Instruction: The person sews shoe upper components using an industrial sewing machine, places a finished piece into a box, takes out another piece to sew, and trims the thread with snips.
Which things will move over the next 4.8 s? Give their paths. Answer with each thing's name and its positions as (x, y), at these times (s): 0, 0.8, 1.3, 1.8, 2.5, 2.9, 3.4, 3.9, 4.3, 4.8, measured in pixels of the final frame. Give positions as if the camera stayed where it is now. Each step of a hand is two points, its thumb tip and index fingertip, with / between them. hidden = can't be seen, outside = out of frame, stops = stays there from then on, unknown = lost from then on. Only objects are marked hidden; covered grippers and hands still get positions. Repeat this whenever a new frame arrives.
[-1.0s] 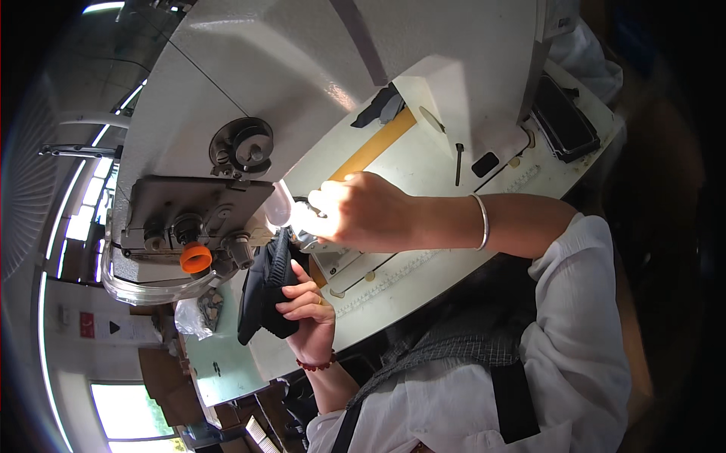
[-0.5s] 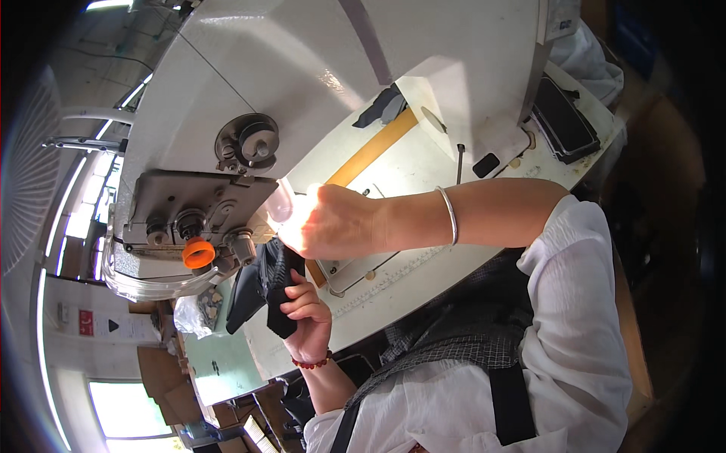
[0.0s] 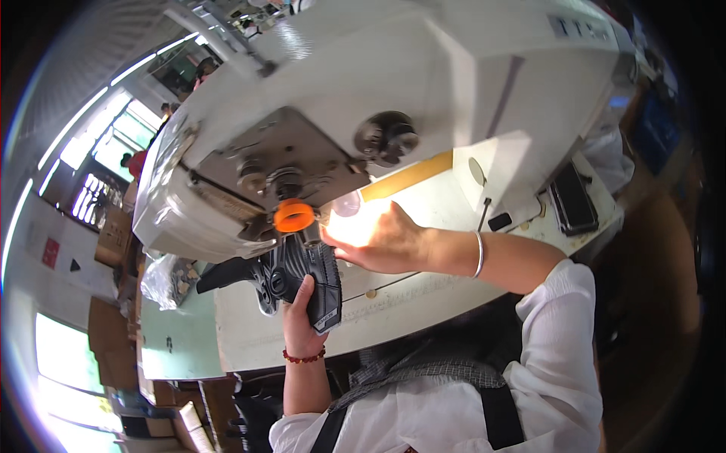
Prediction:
black boot upper with plastic cuff: (289, 280) (305, 275) (302, 271) (301, 267) (273, 268) stops
metal thread snips: hidden (371, 283) (378, 266) (382, 257) (387, 242) (393, 238) (374, 249) (408, 228) (433, 212) (388, 250)
left hand: (304, 279)/(310, 269) (362, 284)/(345, 275) (366, 284)/(357, 278) (366, 279)/(354, 271) (350, 277)/(330, 260) (367, 248)/(344, 234) (314, 250)/(326, 255) (341, 262)/(344, 263) (341, 257)/(335, 255) (341, 250)/(337, 250)
right hand: (341, 252)/(325, 234) (377, 259)/(343, 253) (389, 217)/(359, 228) (386, 231)/(370, 216) (361, 243)/(371, 241) (358, 243)/(375, 247) (374, 266)/(375, 232) (377, 227)/(387, 221) (431, 221)/(437, 205) (391, 260)/(399, 244)

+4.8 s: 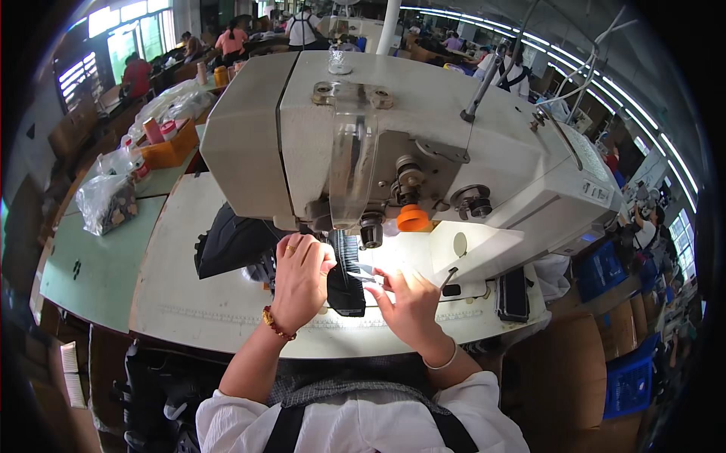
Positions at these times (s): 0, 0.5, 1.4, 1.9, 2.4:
black boot upper with plastic cuff: (264, 246) (264, 246) (289, 251) (279, 246) (277, 249)
metal thread snips: (369, 276) (348, 268) (466, 210) (571, 153) (594, 79)
left hand: (328, 259)/(327, 258) (333, 268)/(331, 267) (316, 267)/(315, 250) (308, 260)/(300, 242) (309, 263)/(301, 241)
right hand: (368, 286)/(381, 275) (356, 277)/(365, 267) (505, 207)/(487, 179) (540, 133)/(551, 127) (551, 75)/(550, 88)

